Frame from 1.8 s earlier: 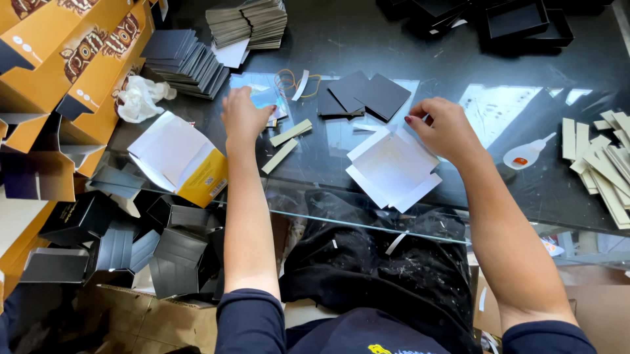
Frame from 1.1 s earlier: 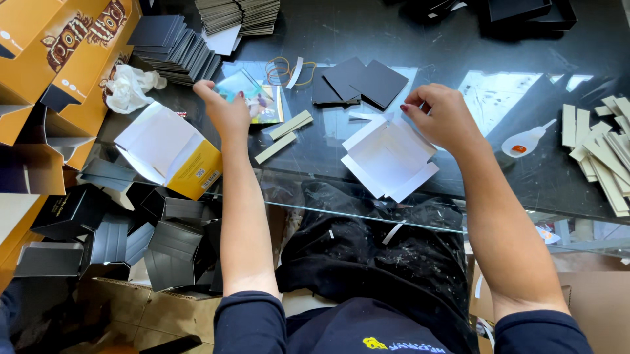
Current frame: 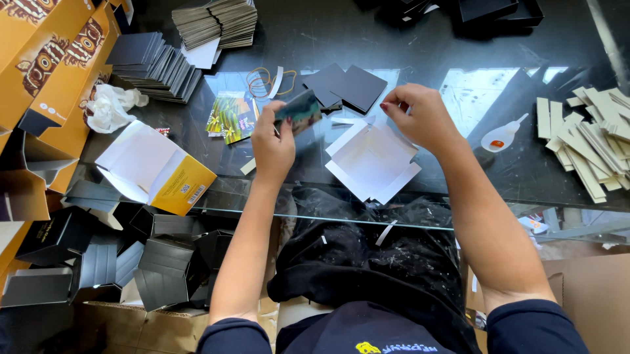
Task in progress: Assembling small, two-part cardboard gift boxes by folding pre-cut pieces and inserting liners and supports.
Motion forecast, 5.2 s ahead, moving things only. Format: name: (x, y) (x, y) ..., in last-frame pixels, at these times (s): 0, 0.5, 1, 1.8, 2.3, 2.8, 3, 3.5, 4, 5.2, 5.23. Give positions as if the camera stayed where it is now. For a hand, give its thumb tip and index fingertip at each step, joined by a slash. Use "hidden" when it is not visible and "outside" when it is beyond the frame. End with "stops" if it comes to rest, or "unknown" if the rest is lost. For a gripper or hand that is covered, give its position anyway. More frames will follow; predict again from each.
black and white folding box tray: (373, 161) (373, 161) (373, 161) (373, 161) (367, 179) (367, 169) (363, 167) (373, 165) (379, 165) (364, 165) (364, 165)
square liner card with printed back: (298, 113) (394, 75) (382, 95) (392, 79) (377, 154) (363, 167) (363, 169) (374, 170) (374, 170) hidden hidden
cream cardboard support strip: hidden hidden hidden hidden hidden hidden hidden hidden (608, 143) (369, 196) (369, 196)
left hand: (288, 122)/(289, 108) (331, 121)/(360, 115) (362, 93)/(357, 66) (341, 103)/(345, 92) (343, 147)/(352, 141) (339, 138)/(351, 140) (340, 141)/(352, 142) (331, 132)/(337, 122) (387, 230)/(367, 189) (353, 208)/(363, 201) (354, 207)/(362, 200)
right hand: (387, 109)/(387, 113) (415, 75)/(413, 81) (405, 88)/(404, 91) (407, 90)/(406, 92) (395, 146)/(391, 133) (380, 161)/(377, 143) (382, 161)/(383, 146) (573, 161)/(575, 160) (589, 161)/(600, 147) (387, 191)/(386, 196) (386, 190)/(387, 196)

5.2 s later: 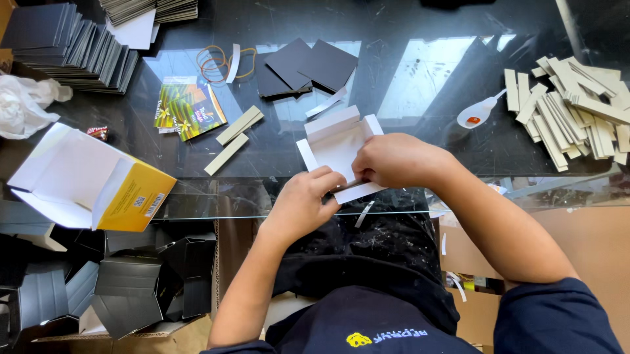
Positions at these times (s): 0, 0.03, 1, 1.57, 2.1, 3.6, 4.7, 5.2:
black and white folding box tray: (340, 149) (340, 149) (346, 153) (348, 153) (345, 157) (350, 165) (354, 173) (344, 169)
cream cardboard support strip: hidden hidden hidden (547, 124) (348, 133) (347, 136) hidden hidden
cream cardboard support strip: (226, 154) (226, 154) (226, 154) (226, 154) (226, 154) (226, 154) (240, 151) (340, 166)
left hand: (334, 199)/(344, 190) (335, 198)/(343, 190) (336, 198)/(338, 189) (342, 194)/(335, 183) (367, 203)/(336, 190) (362, 212)/(332, 195) (362, 212)/(335, 187) (359, 216)/(336, 190)
right hand: (368, 176)/(367, 182) (367, 176)/(367, 181) (531, 109)/(532, 117) (554, 112)/(554, 106) (386, 137)/(372, 140) (354, 144)/(352, 115) (271, 142)/(256, 133) (364, 165)/(356, 159)

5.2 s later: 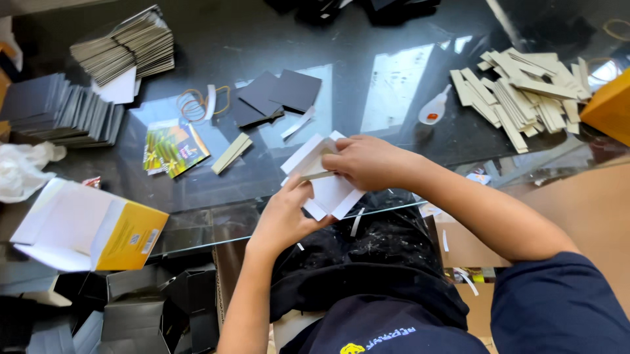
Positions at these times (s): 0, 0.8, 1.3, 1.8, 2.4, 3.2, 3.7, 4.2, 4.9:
black and white folding box tray: (323, 179) (321, 174) (319, 171) (325, 169) (335, 165) (338, 168) (333, 165) (317, 153) (314, 159)
cream cardboard support strip: (317, 176) (326, 190) (334, 196) hidden hidden hidden hidden hidden hidden
cream cardboard support strip: (231, 152) (231, 152) (231, 152) (231, 152) (231, 152) (231, 152) (231, 152) (235, 149) (361, 120)
left hand: (340, 218)/(315, 197) (325, 216)/(316, 199) (325, 216)/(325, 204) (320, 214)/(325, 209) (312, 195)/(296, 156) (314, 190)/(309, 177) (311, 183)/(302, 168) (226, 165)/(217, 164) (341, 197)/(322, 170)
right hand: (339, 172)/(331, 168) (357, 172)/(345, 178) (349, 190)/(355, 188) (367, 193)/(359, 190) (324, 210)/(330, 170) (352, 171)/(370, 121) (345, 174)/(353, 131) (366, 161)/(338, 153) (362, 128)/(358, 133)

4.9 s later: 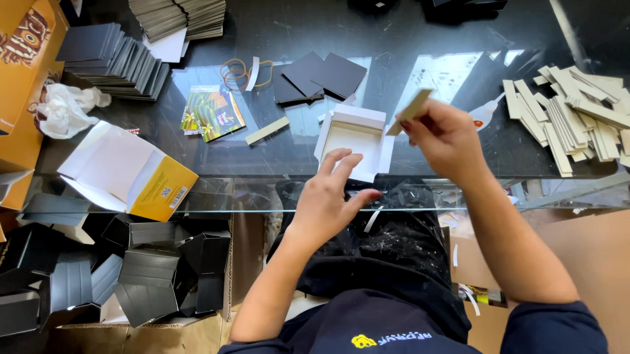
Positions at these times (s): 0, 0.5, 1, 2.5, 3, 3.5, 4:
cream cardboard support strip: (408, 112) (360, 154) (361, 170) hidden hidden hidden hidden
left hand: (374, 185)/(359, 156) (352, 182)/(346, 153) (353, 186)/(351, 174) (352, 181)/(352, 184) (351, 173)/(354, 171) (352, 176)/(354, 176) (354, 195)/(360, 192)
right hand: (407, 120)/(403, 125) (378, 148)/(373, 155) (380, 161)/(376, 167) (383, 171)/(390, 170) (380, 157)/(377, 157) (382, 174)/(379, 168) (383, 173)/(387, 176)

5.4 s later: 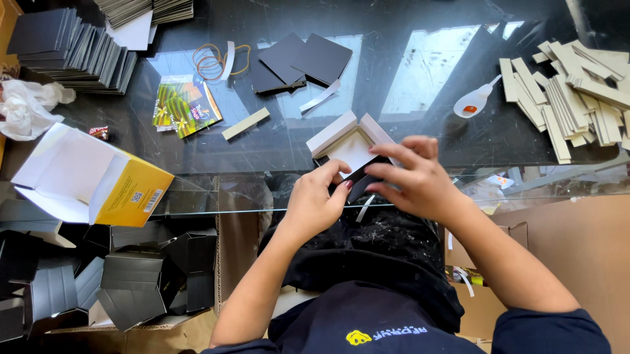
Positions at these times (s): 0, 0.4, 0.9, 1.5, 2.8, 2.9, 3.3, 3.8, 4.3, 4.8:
black and white folding box tray: (349, 152) (350, 152) (353, 154) (358, 144) (351, 150) (346, 150) (360, 162) (357, 161) (367, 157) (362, 147)
left hand: (349, 186)/(347, 171) (348, 183)/(342, 191) (350, 188)/(344, 191) (374, 174)/(370, 179) (349, 200)/(350, 197) (354, 198)/(354, 192) (351, 202)/(350, 187) (345, 186)/(347, 172) (353, 181)/(350, 176) (375, 172)/(371, 178)
right hand: (368, 180)/(365, 167) (351, 200)/(353, 179) (372, 189)/(371, 170) (381, 185)/(383, 173) (373, 187)/(377, 185) (367, 187)/(373, 186) (393, 170)/(388, 172) (380, 163)/(370, 152) (379, 184)/(378, 168) (379, 182)/(383, 170)

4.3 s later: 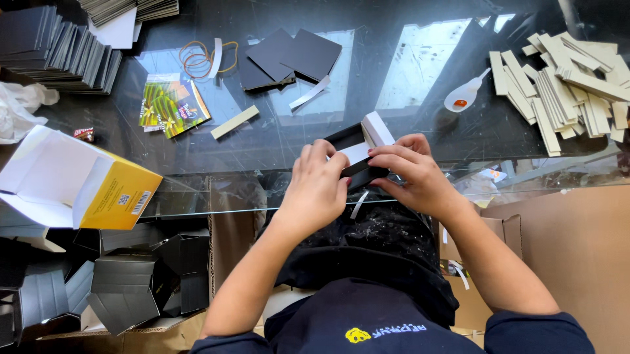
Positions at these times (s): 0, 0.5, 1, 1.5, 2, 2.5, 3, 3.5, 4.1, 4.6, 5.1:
black and white folding box tray: (358, 152) (353, 143) (355, 149) (353, 152) (355, 165) (351, 158) (350, 157) (352, 151) (358, 153) (362, 159) (362, 164)
small white glue bottle: (463, 96) (463, 96) (463, 96) (463, 96) (463, 96) (463, 96) (463, 96) (463, 96) (463, 96) (466, 95) (400, 147)
left hand: (345, 178)/(341, 172) (367, 168)/(363, 174) (354, 197)/(347, 180) (345, 193)/(346, 188) (353, 200)/(339, 189) (346, 189)/(337, 195) (340, 178)/(348, 163) (352, 190)/(351, 183) (343, 191)/(343, 183) (360, 202)/(337, 173) (356, 207)/(337, 176)
right hand: (370, 180)/(369, 164) (371, 178)/(375, 166) (376, 173)/(378, 167) (375, 173)/(379, 167) (369, 208)/(369, 170) (378, 172)/(384, 174) (369, 159)/(377, 166) (374, 179)/(371, 173) (369, 188)/(368, 180) (450, 108)/(473, 90) (411, 148)/(404, 135)

